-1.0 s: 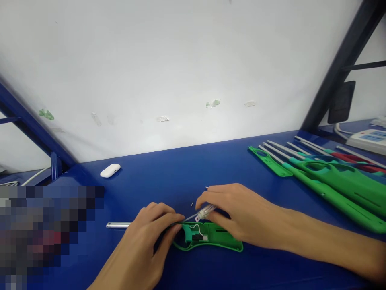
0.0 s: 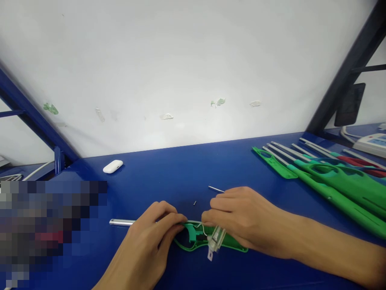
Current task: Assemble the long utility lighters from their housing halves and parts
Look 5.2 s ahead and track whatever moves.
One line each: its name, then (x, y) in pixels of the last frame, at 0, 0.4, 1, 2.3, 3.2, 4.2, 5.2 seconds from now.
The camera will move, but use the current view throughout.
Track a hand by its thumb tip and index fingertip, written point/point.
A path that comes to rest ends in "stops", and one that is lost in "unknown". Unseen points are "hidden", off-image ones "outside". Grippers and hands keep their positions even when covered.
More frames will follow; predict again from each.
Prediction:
green lighter body with long metal barrel: (192, 233) (192, 234) (192, 234) (195, 241) (200, 240) (200, 241) (200, 243)
clear plastic fuel tank: (217, 238) (220, 242) (221, 249) (218, 242) (215, 216) (215, 217) (215, 220)
left hand: (177, 218)/(191, 223) (176, 217)/(189, 227) (163, 229)/(188, 233) (180, 223)/(196, 237) (192, 222)/(203, 230) (193, 224)/(202, 232) (195, 222)/(204, 230)
right hand: (222, 210)/(211, 228) (222, 215)/(211, 230) (229, 227)/(222, 240) (222, 226)/(220, 236) (213, 218)/(217, 221) (213, 221)/(215, 223) (213, 228)/(215, 225)

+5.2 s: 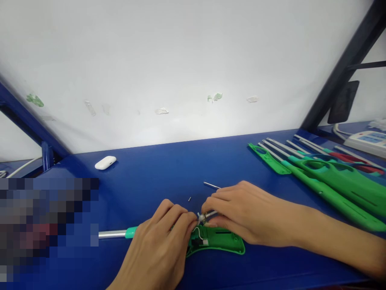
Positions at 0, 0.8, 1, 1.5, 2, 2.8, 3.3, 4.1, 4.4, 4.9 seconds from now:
green lighter body with long metal barrel: (193, 240) (189, 240) (189, 241) (189, 241) (188, 242) (189, 238) (189, 237) (187, 239) (185, 237) (184, 238)
clear plastic fuel tank: (209, 216) (210, 232) (210, 233) (209, 234) (208, 233) (208, 233) (208, 233) (208, 232) stops
left hand: (189, 219)/(197, 227) (190, 248)/(192, 234) (190, 250)/(190, 231) (191, 248)/(190, 237) (189, 247)/(189, 238) (183, 251)/(201, 228) (182, 251)/(203, 228) (184, 248)/(196, 227) (181, 244)/(190, 232) (156, 232)/(165, 226)
right hand: (206, 225)/(209, 222) (212, 237)/(212, 236) (213, 238)/(208, 234) (212, 240)/(205, 236) (210, 237)/(200, 232) (214, 239)/(202, 237) (218, 238)/(205, 246) (215, 237)/(207, 242) (212, 240)/(197, 233) (211, 238)/(203, 237)

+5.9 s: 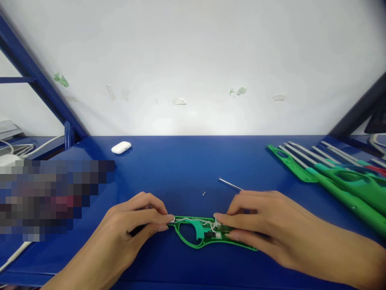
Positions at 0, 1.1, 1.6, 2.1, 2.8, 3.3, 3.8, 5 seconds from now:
clear plastic fuel tank: (223, 227) (224, 227) (224, 228) (227, 228) (225, 229) (227, 225) (229, 226) (232, 227)
left hand: (165, 218)/(172, 231) (159, 231)/(182, 222) (178, 243)/(203, 235) (178, 241)/(205, 233) (186, 244)/(221, 235) (184, 243)/(220, 232) (183, 236)/(222, 226) (182, 238)/(217, 231)
right hand: (228, 235)/(223, 237) (228, 234)/(218, 234) (230, 233)/(212, 230) (237, 222)/(215, 227) (235, 227)/(217, 234) (230, 223)/(210, 209) (230, 214)/(214, 204) (240, 176)/(233, 176)

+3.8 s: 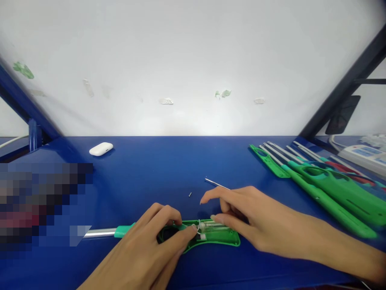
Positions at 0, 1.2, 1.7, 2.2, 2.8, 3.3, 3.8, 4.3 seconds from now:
green housing cover half: (270, 162) (270, 162) (268, 161) (251, 148) (191, 208) (190, 230) (189, 236) (190, 236)
right hand: (214, 214)/(200, 205) (224, 176)/(218, 176) (258, 150)/(265, 153) (252, 155)/(254, 154) (219, 188)/(207, 192) (210, 242)/(195, 224) (210, 252)/(196, 233) (209, 247)/(201, 233)

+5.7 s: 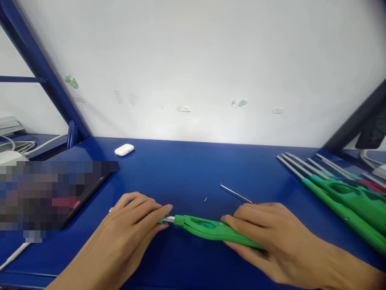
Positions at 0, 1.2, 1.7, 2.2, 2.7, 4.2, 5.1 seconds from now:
green lighter body with long metal barrel: (200, 230) (202, 242) (201, 235) (203, 239) (208, 246) (211, 230) (217, 237)
green housing cover half: (214, 227) (217, 237) (218, 232) (220, 233) (227, 247) (223, 227) (230, 231)
right hand: (230, 238)/(223, 232) (231, 254)/(227, 249) (235, 246)/(222, 230) (232, 245)/(235, 253) (248, 259)/(226, 238) (228, 239)/(223, 236) (224, 232)/(240, 256)

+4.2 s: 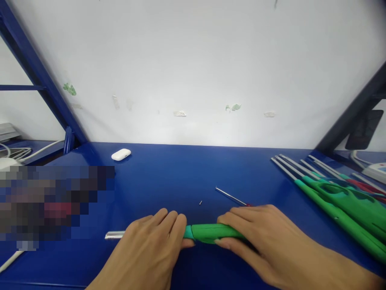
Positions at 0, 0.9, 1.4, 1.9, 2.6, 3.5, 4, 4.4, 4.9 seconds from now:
green lighter body with long metal barrel: (205, 233) (211, 240) (177, 220) (180, 224) (184, 230) (176, 232) stops
screwdriver with red and clear handle: (246, 205) (246, 205) (246, 205) (238, 188) (237, 195) (238, 178) (241, 181) stops
small silver screw: (200, 203) (200, 203) (200, 203) (200, 203) (200, 203) (204, 165) (205, 165) (206, 162) (206, 162)
left hand: (170, 232)/(181, 240) (189, 230)/(189, 242) (150, 232)/(169, 213) unknown
right hand: (220, 241)/(217, 239) (217, 235)/(233, 258) (234, 184)/(235, 186) (233, 185)/(241, 196) (227, 184)/(236, 193) (237, 182)/(234, 185) (241, 180)/(238, 188) (241, 178)/(237, 185) (242, 178)/(236, 185)

